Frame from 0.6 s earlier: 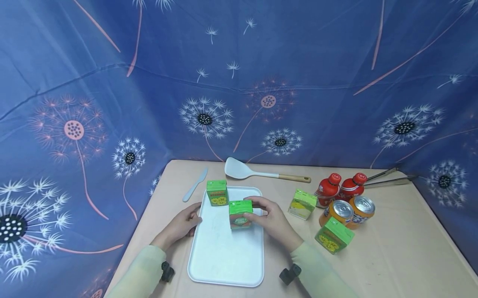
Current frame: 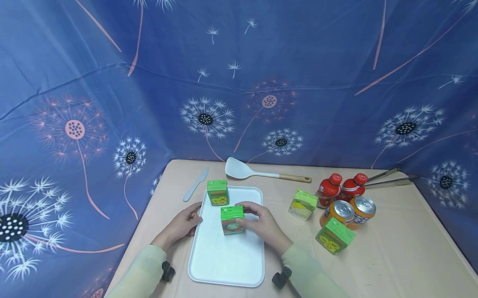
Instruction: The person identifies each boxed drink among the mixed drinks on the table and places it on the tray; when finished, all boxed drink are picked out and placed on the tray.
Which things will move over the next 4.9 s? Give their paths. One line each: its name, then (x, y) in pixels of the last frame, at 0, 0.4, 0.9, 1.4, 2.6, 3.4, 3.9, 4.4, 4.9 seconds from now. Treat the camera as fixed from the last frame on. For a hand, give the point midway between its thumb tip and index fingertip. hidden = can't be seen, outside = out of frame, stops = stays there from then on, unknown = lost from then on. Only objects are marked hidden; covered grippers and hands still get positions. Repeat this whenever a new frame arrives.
green and red drink carton: (233, 219) (227, 221) (218, 223) (211, 223) stops
right hand: (239, 214) (233, 216) (224, 217) (217, 219) (222, 218) (232, 222) (252, 214) (277, 206) (295, 204)

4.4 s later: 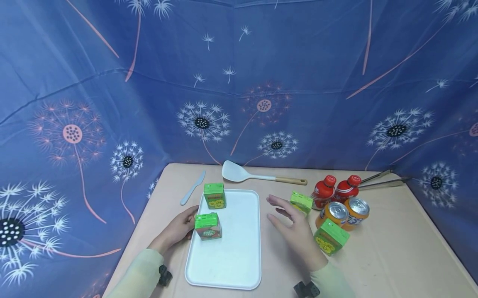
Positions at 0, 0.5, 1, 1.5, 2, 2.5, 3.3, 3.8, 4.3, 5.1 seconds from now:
right hand: (273, 208) (290, 206) (302, 207) (317, 211) (329, 217) (341, 225) (341, 234) stops

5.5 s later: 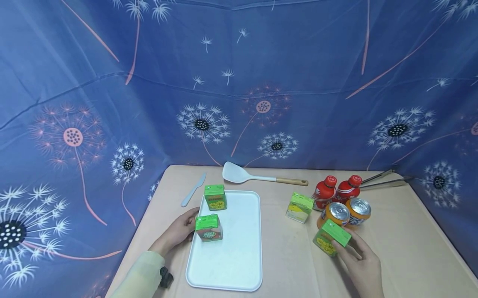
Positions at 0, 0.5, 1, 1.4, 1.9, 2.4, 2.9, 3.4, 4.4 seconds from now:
green drink carton with yellow flowers: (332, 238) (329, 238) (324, 235) (320, 232) (313, 226) (301, 219) (290, 213) (280, 211) (264, 205)
right hand: (345, 235) (341, 235) (336, 232) (332, 229) (325, 221) (312, 214) (300, 209) (289, 206) (271, 199)

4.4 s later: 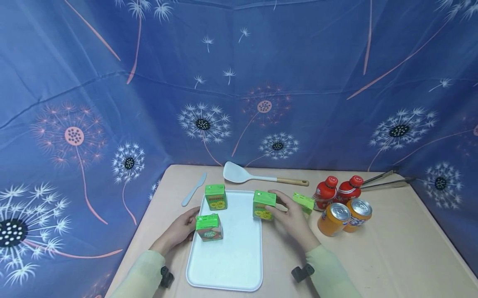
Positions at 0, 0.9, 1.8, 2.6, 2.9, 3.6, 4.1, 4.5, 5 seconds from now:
green drink carton with yellow flowers: (264, 205) (253, 203) (249, 201) stops
right hand: (271, 199) (259, 196) (254, 195) (258, 194) (262, 196) (281, 202) (299, 203) (310, 204) (314, 207)

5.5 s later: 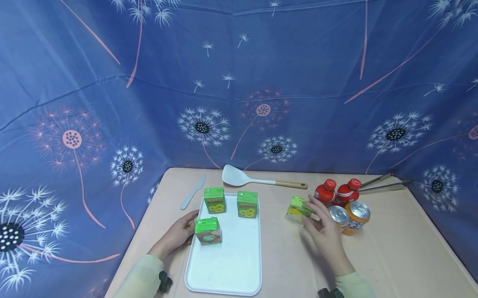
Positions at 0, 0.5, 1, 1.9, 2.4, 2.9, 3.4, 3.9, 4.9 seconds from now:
lime, yellow and white drink carton: (298, 210) (298, 210) (300, 211) (300, 211) (299, 212) (298, 212) (297, 213) (295, 214) (288, 217)
right hand: (308, 212) (307, 208) (309, 205) (310, 207) (307, 210) (306, 211) (305, 211) (303, 210) (296, 211)

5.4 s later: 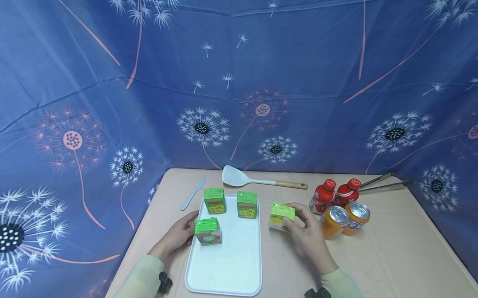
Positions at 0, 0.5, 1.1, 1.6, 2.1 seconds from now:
lime, yellow and white drink carton: (282, 217) (275, 219) (268, 221) (258, 223) (246, 227)
right hand: (290, 214) (282, 215) (275, 217) (263, 220) (252, 223)

